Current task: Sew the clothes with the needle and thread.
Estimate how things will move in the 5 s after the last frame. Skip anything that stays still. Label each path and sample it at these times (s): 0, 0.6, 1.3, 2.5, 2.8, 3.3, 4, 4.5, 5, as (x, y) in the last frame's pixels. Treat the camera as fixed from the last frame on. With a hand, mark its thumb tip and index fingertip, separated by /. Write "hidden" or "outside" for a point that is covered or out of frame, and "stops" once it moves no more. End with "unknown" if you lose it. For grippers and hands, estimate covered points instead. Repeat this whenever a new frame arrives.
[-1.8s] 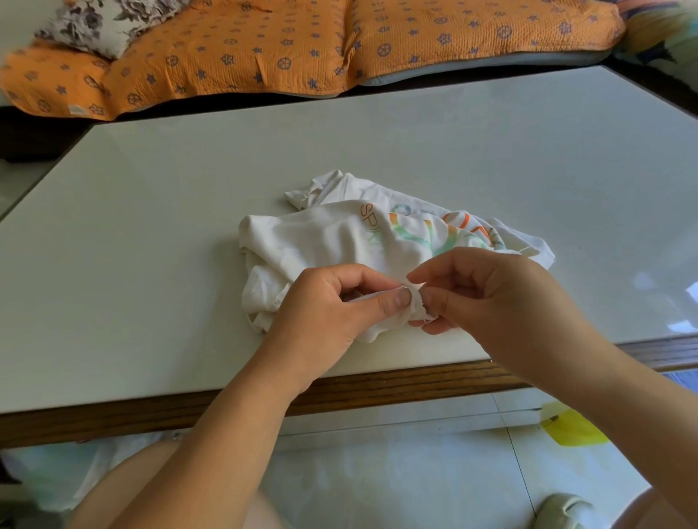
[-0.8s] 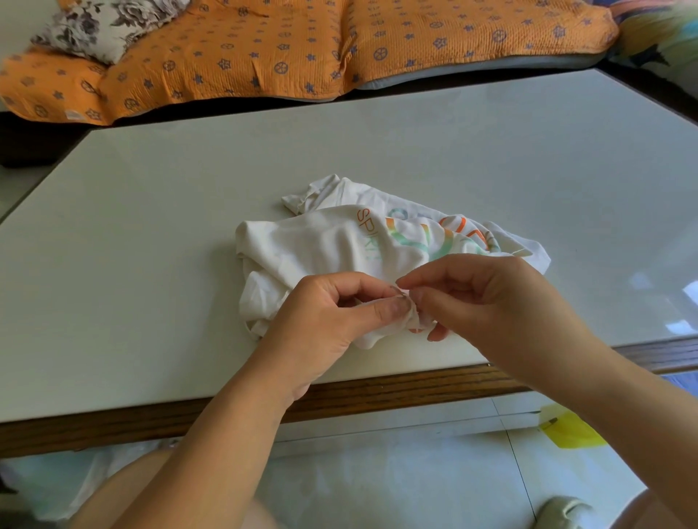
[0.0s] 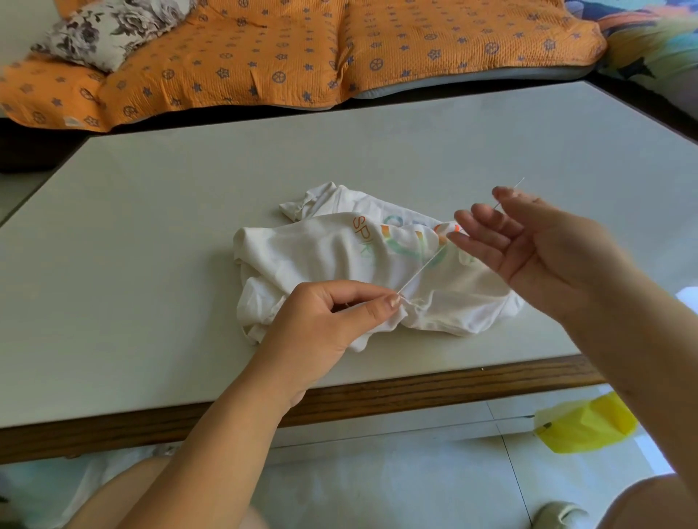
sewing needle with white thread: (510, 191) (547, 163) (414, 294) (418, 283) (405, 320) (401, 313) (400, 304) (400, 293) (418, 254)
left hand: (396, 299)/(406, 295) (390, 322)/(395, 318) (397, 313)/(400, 304) (382, 303)/(392, 297) (395, 303)/(397, 303) (388, 306)/(398, 302) (398, 314)/(405, 311) (398, 314)/(411, 306) (406, 314)/(409, 306)
right hand: (497, 196)/(494, 194) (547, 166)/(540, 170) (424, 287)/(423, 301) (439, 276)/(428, 288) (422, 317)/(420, 334) (417, 317)/(405, 328) (408, 311)/(407, 327) (403, 303)/(404, 299) (418, 249)/(423, 258)

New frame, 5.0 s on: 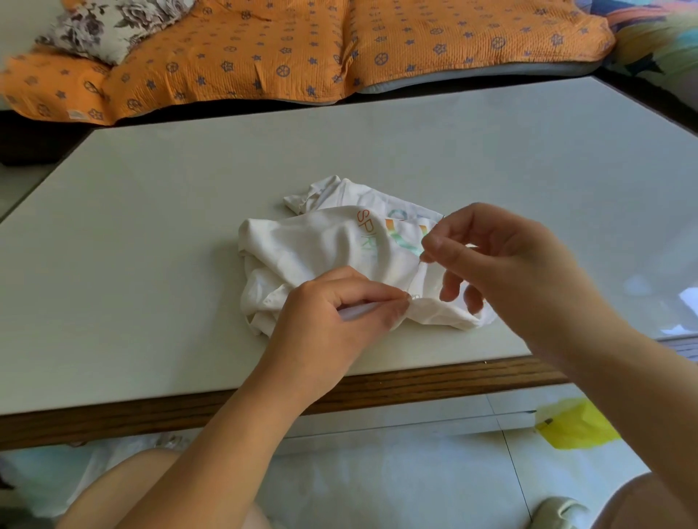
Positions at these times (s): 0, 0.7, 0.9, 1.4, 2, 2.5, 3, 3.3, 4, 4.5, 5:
sewing needle with white thread: (424, 245) (526, 143) (563, 118) (589, 125) (498, 201) (425, 261) (421, 269) (425, 261) (506, 184) (584, 125) (615, 118)
left hand: (411, 305)/(414, 298) (408, 314)/(414, 311) (406, 318)/(412, 316) (404, 325)/(408, 324) (397, 299)/(402, 297) (403, 303)/(405, 292) (410, 307)/(411, 298) (407, 305)/(406, 301) (407, 323)/(412, 314) (408, 338)/(409, 331) (405, 354)/(404, 350)
right hand: (424, 240)/(429, 249) (513, 150)/(511, 150) (551, 129)/(552, 133) (589, 137)/(584, 141) (439, 281)/(410, 289) (421, 297)/(427, 306) (404, 296)/(413, 308) (418, 276)/(425, 298) (494, 206)/(505, 190) (562, 149)/(568, 129) (607, 147)/(602, 123)

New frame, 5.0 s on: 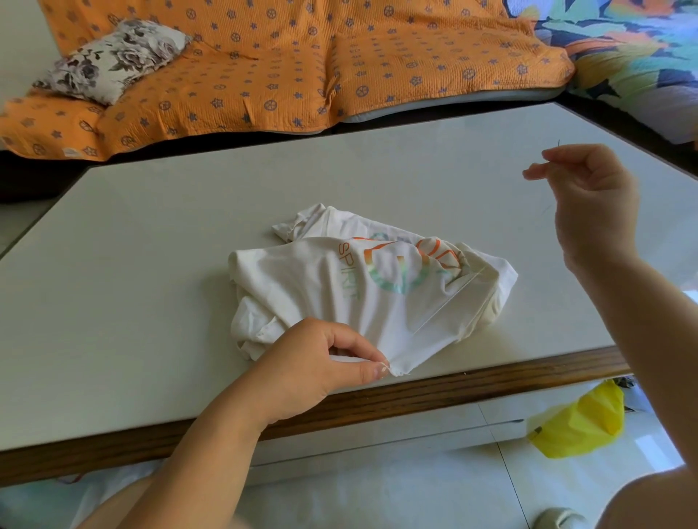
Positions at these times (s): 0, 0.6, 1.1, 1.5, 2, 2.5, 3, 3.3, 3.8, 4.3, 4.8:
white T-shirt with colorful print: (362, 287) (364, 290) (365, 281) (360, 278) (353, 276) stops
sewing needle with white thread: (558, 148) (547, 159) hidden hidden hidden (373, 317) (373, 322) (374, 327) (379, 338) (379, 327) (370, 316)
left hand: (387, 369)/(386, 365) (383, 378)/(380, 375) (385, 327)/(384, 322) (369, 320)/(373, 315) (370, 325)/(375, 320) (363, 319)/(366, 319) (373, 320)/(372, 321) (369, 328)/(376, 324) (377, 347)/(377, 340) (375, 336)/(378, 329) (371, 325)/(370, 317)
right hand: (556, 173)/(547, 153) (550, 180)/(535, 167) (414, 296)/(389, 305) (400, 307)/(394, 313) (424, 278)/(424, 256) (392, 322)/(374, 324) (398, 332)/(372, 334) (398, 334)/(373, 339) (393, 343)/(376, 348) (387, 332)/(366, 326) (390, 328)/(373, 327)

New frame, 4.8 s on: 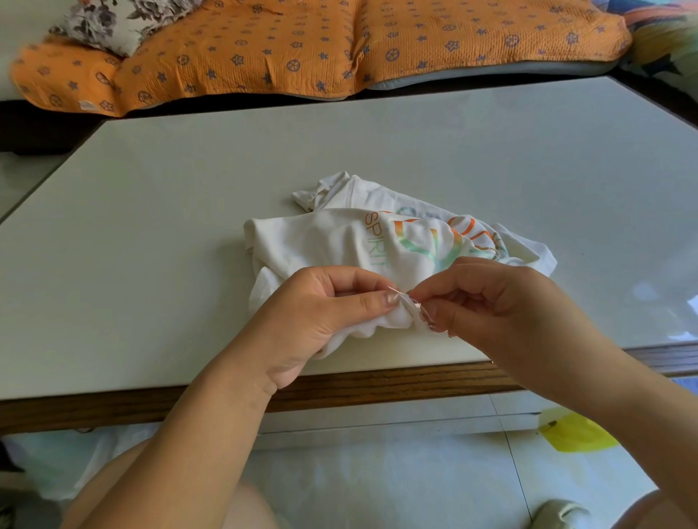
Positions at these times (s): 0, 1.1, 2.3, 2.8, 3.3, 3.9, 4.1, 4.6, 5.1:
sewing needle with white thread: (401, 293) (405, 294) (400, 293) (400, 300) (406, 282) (514, 188) (560, 147) (541, 179) hidden
left hand: (403, 303)/(402, 295) (386, 291)/(393, 286) (387, 292)/(395, 288) (398, 308)/(405, 304) (407, 298)/(409, 295) (423, 321)/(424, 318) (410, 326)/(415, 327) (409, 339)/(403, 332) (393, 311)/(400, 309)
right hand: (422, 308)/(405, 305) (427, 308)/(410, 310) (430, 307)/(400, 301) (417, 310)/(413, 309) (419, 299)/(404, 293) (511, 186)/(510, 186) (551, 157)/(551, 157) (549, 181)/(536, 181) (451, 257)/(431, 260)

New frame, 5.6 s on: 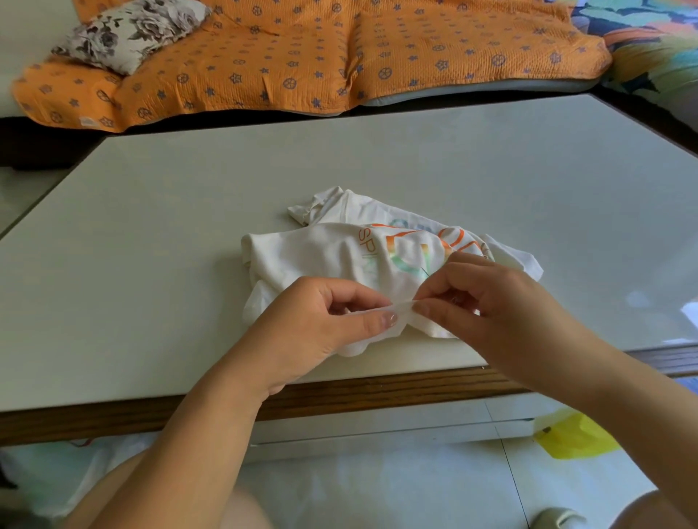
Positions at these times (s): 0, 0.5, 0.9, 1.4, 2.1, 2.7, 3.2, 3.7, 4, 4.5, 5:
sewing needle with white thread: hidden hidden hidden (402, 301) (395, 303) (396, 306) (402, 290) (401, 297) (417, 290) (510, 183) (537, 189)
left hand: (397, 320)/(402, 311) (411, 310)/(412, 308) (399, 305)/(398, 307) (394, 307)/(397, 305) (393, 304)/(396, 300) (395, 309)/(396, 306) (407, 306)/(408, 294) (408, 310)/(418, 307) (407, 309)/(414, 305) (401, 326)/(412, 321) (398, 340)/(411, 338)
right hand: (417, 303)/(417, 310) (425, 305)/(424, 315) (451, 287)/(431, 275) (420, 312)/(410, 318) (417, 314)/(401, 313) (417, 317)/(404, 318) (413, 303)/(413, 312) (411, 295)/(401, 302) (426, 269)/(422, 283) (493, 195)/(496, 195) (543, 197)/(532, 196)

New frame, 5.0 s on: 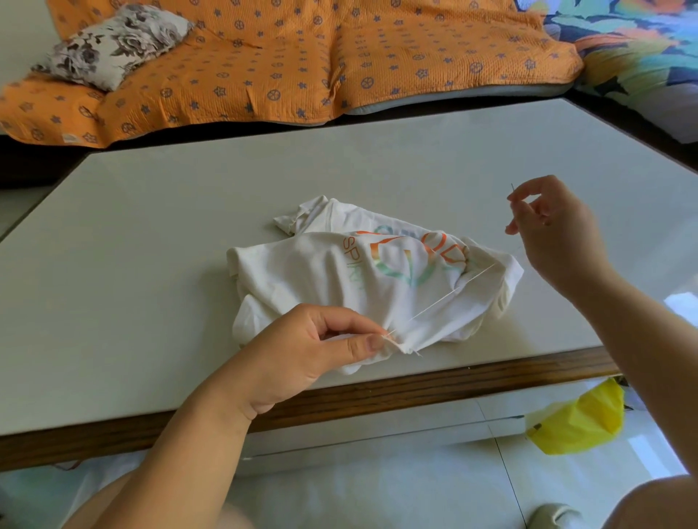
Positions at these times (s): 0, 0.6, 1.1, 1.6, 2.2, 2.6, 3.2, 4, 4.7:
sewing needle with white thread: (514, 192) (466, 240) (416, 290) (427, 282) (429, 273) (427, 273) (418, 283) (417, 283) (405, 298)
left hand: (383, 344)/(396, 342) (385, 324)/(398, 325) (356, 336)/(342, 336) (321, 314)/(307, 311) (310, 291)/(307, 286) (304, 294)/(302, 289) (397, 298)/(384, 275) (380, 294)/(391, 285) (384, 297)/(394, 290)
right hand: (520, 200)/(510, 198) (392, 310)/(372, 309) (409, 304)/(415, 304) (426, 297)/(421, 288) (428, 289)/(428, 282) (427, 290)/(427, 283) (416, 297)/(420, 294) (407, 296)/(413, 293) (428, 289)/(412, 280)

